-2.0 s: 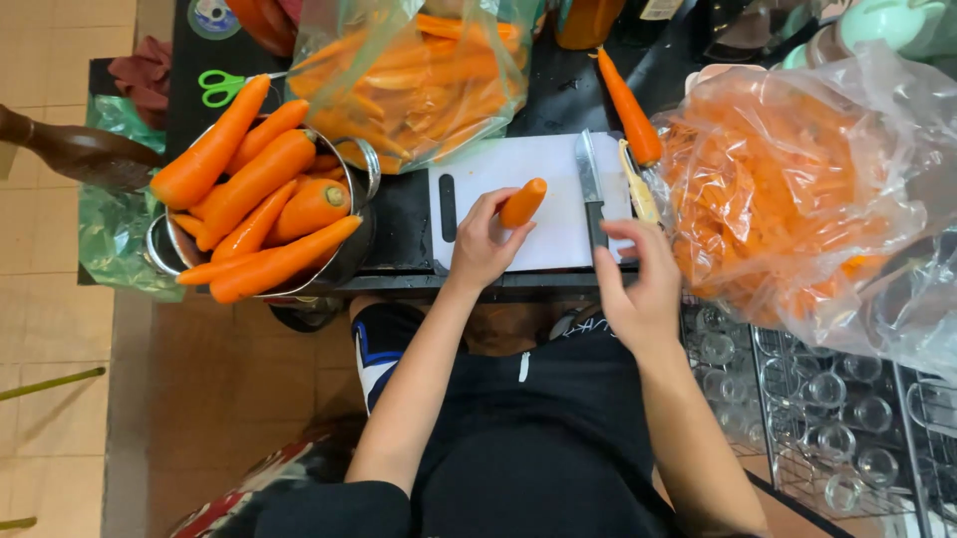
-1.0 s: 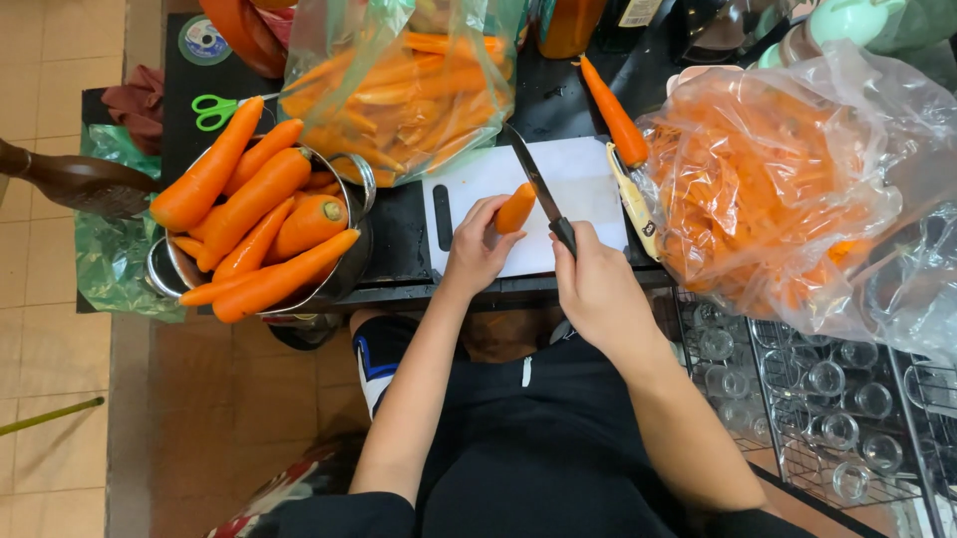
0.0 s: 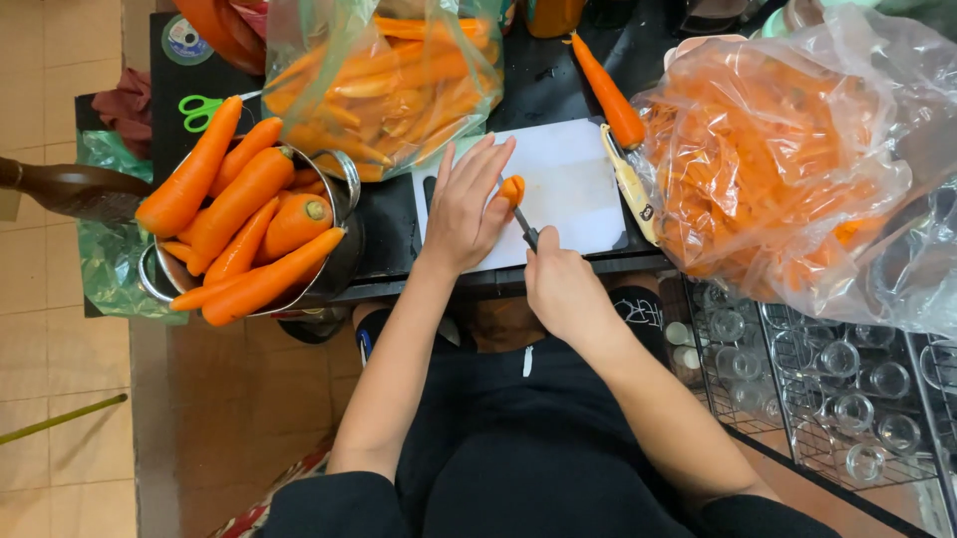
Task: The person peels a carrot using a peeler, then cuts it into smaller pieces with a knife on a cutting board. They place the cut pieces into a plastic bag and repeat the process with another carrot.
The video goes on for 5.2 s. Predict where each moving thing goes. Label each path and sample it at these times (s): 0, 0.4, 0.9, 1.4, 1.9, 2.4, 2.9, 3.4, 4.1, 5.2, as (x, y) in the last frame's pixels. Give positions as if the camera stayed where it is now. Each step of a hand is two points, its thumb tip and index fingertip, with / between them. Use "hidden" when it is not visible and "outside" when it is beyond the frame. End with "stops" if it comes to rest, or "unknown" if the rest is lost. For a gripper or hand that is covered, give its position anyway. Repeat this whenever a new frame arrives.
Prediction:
peeled carrot (cut into sticks): (511, 191) (501, 181) (511, 179) (490, 193) (517, 171) (517, 169) (549, 184) (552, 180) (537, 184) (532, 172)
black-handled knife: (523, 224) (517, 228) (520, 238) (566, 269) (569, 186) (578, 160) (596, 193) (565, 213) (577, 184) (559, 220)
left hand: (510, 195)/(509, 142) (527, 184)/(511, 165) (533, 183)/(517, 170) (493, 142)/(483, 144) (466, 164)/(455, 127) (537, 241)/(525, 191) (547, 243)/(532, 201) (547, 245)/(540, 207) (548, 238)/(535, 204) (534, 235)/(541, 190)
right hand: (527, 257)/(546, 254) (521, 254)/(538, 248) (529, 265)/(542, 260) (569, 311)/(575, 321) (538, 236)/(560, 215) (539, 217)/(557, 192) (585, 237)/(585, 236) (569, 254)/(571, 262) (575, 224)/(587, 215) (568, 262)/(583, 257)

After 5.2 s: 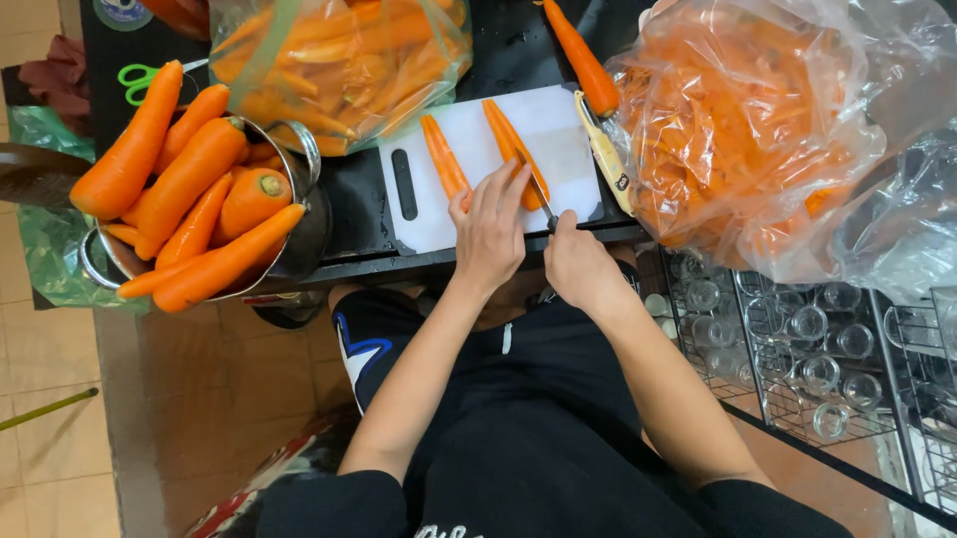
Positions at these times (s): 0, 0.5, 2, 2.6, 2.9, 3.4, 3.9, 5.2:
peeled carrot (cut into sticks): (511, 146) (513, 130) (510, 138) (504, 120) (500, 122) (497, 122) (508, 122) (502, 154)
black-handled knife: (541, 197) (550, 201) (543, 205) (536, 198) (527, 200) (527, 201) (523, 180) (556, 152)
left hand: (515, 213)/(521, 165) (519, 199)/(541, 150) (523, 152)/(513, 127) (523, 128)/(513, 99) (514, 135)/(510, 106) (510, 133)/(505, 102) (519, 139)/(516, 108) (515, 222)/(519, 204)
right hand: (551, 241)/(567, 235) (551, 234)/(569, 228) (557, 248)/(578, 245) (548, 243)/(568, 241) (539, 247)/(552, 240) (538, 249)/(550, 242) (524, 215)/(542, 214) (559, 212)/(577, 166)

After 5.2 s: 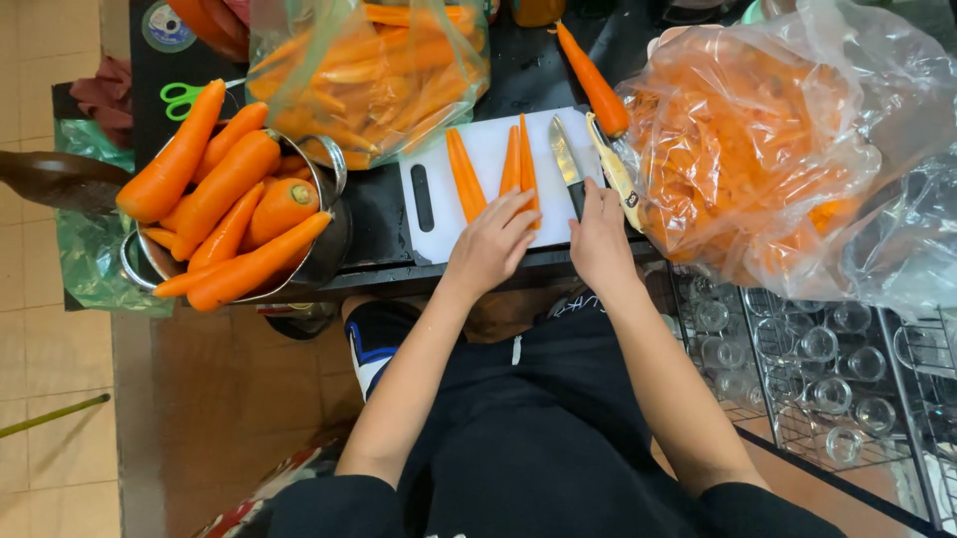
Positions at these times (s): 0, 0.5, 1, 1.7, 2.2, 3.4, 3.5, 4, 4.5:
peeled carrot (cut into sticks): (517, 167) (506, 175) (488, 180) (537, 197) (818, 339) (574, 239) (558, 224) (411, 12) (351, 39)
green plastic bag of carrot sticks: (369, 78) (369, 78) (369, 78) (369, 78) (369, 78) (404, 64) (393, 58) (353, 85) (376, 70)
left hand: (529, 232)/(533, 214) (467, 213)/(459, 180) (473, 218)/(466, 188) (481, 227)/(476, 200) (720, 216)/(733, 176) (341, 16)/outside (318, 26)/outside (228, 38)/(223, 20) (209, 26)/(205, 6)
right hand: (570, 225)/(588, 181) (490, 215)/(530, 155) (500, 221)/(520, 167) (522, 217)/(537, 188) (732, 315)/(785, 297) (529, 264)/(544, 224) (516, 250)/(529, 211) (355, 53)/outside (408, 47)/(369, 20)

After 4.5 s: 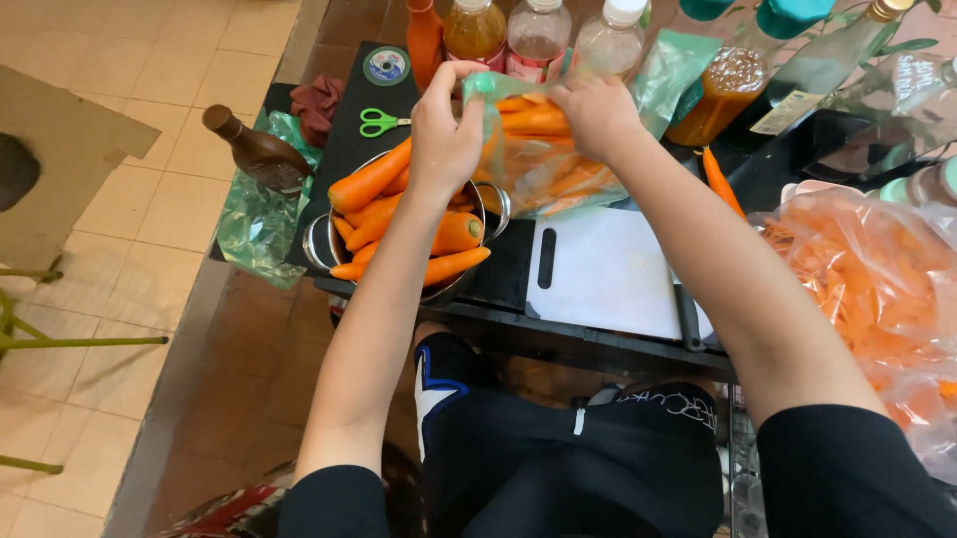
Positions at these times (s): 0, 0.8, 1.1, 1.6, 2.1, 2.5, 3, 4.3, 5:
black-handled knife: (686, 306) (686, 306) (686, 306) (686, 306) (686, 306) (671, 302) (659, 329) (628, 287) (660, 247)
thick whole carrot: (456, 232) (456, 232) (460, 232) (454, 227) (452, 239) (587, 306) (583, 297) (578, 295) (589, 292)
left hand: (478, 88)/(480, 73) (475, 250)/(464, 200) (472, 252)/(473, 216) (459, 249)/(459, 208) (492, 292)/(450, 190) (648, 336)/(655, 280) (630, 319)/(628, 280) (625, 313)/(617, 277) (628, 310)/(622, 276)
right hand: (583, 137)/(559, 107) (616, 370)/(631, 336) (638, 376)/(658, 343) (638, 373)/(658, 341) (646, 358)/(664, 329) (664, 356)/(696, 323) (656, 372)/(661, 359) (633, 326)/(645, 330) (643, 290)/(657, 288)

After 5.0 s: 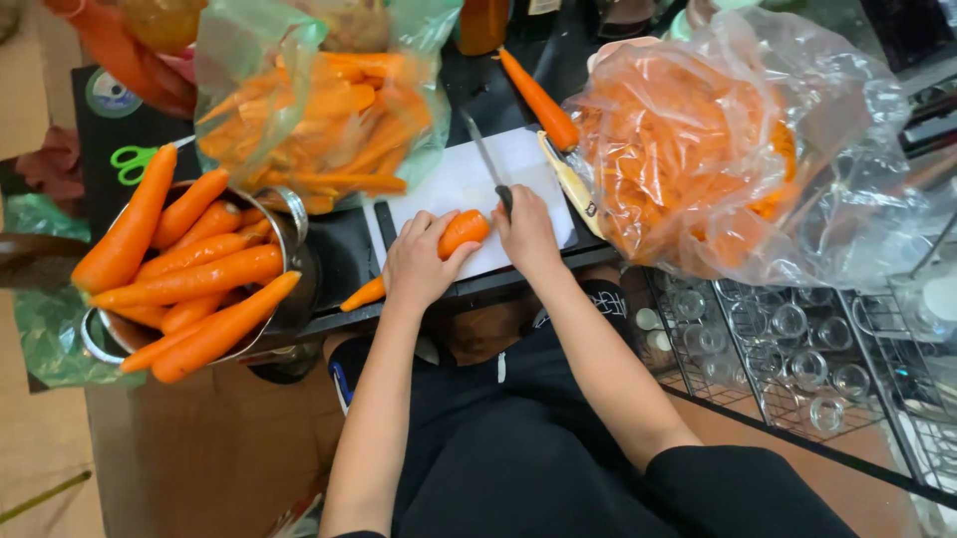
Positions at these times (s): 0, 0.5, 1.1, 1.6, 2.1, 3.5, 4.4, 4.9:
black-handled knife: (490, 164) (865, 167) outside (567, 286) (515, 293) (509, 245) (489, 206) (461, 201)
thick whole carrot: (437, 247) (447, 254) (449, 256) (410, 250) (380, 276) (431, 286) (410, 280) (411, 284)
left hand: (478, 247)/(459, 215) (489, 252)/(472, 219) (489, 252)/(471, 219) (451, 269)/(412, 226) (376, 304)/(327, 294) (417, 315)/(403, 284) (400, 311)/(382, 280) (397, 314)/(382, 283)
right hand: (497, 214)/(508, 206) (732, 211)/(762, 212) (850, 247)/(861, 262) (548, 329)/(553, 333) (513, 337)/(519, 324) (528, 275)/(538, 261) (513, 230)/(529, 231) (477, 244)/(485, 225)

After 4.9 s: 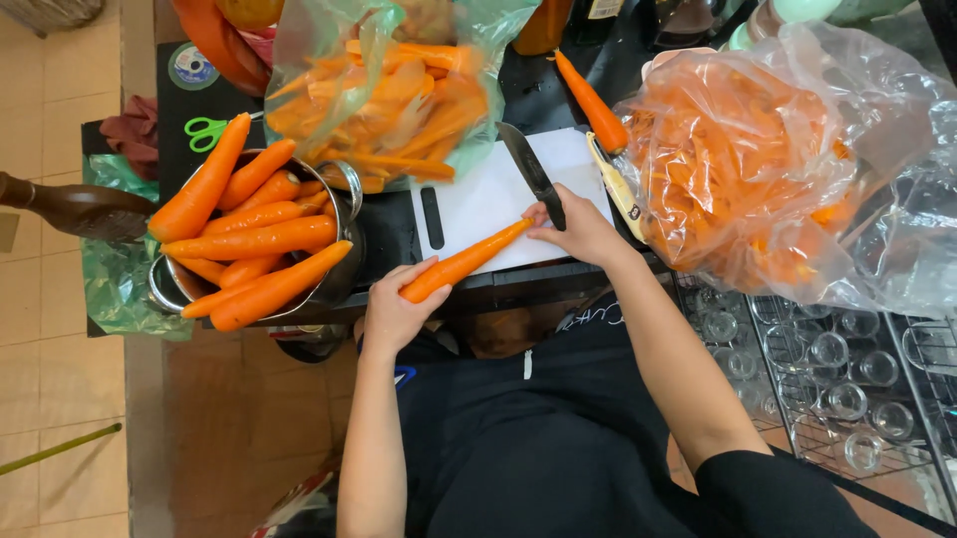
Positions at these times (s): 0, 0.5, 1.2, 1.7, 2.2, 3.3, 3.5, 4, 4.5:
black-handled knife: (534, 175) (621, 183) outside (839, 216) (564, 184) (564, 168) stops
cream vegetable peeler: (616, 187) (616, 187) (616, 187) (616, 187) (616, 187) (599, 207) (598, 219) (533, 211) (538, 213)
thick whole carrot: (464, 262) (464, 275) (493, 260) (487, 255) (439, 274) (489, 208) (495, 206) stops
left hand: (448, 289)/(435, 258) (444, 307)/(442, 278) (470, 290)/(473, 269) (463, 294)/(463, 264) (430, 287)/(398, 259) (507, 226)/(474, 173) (519, 222)/(483, 167) stops
right hand: (531, 229)/(540, 211) (554, 233)/(575, 224) (883, 189)/(922, 189) (748, 258)/(737, 255) (564, 228)/(571, 190) (606, 227)/(606, 199) (590, 240)/(582, 217) (551, 250)/(536, 226) (550, 248)/(531, 239)

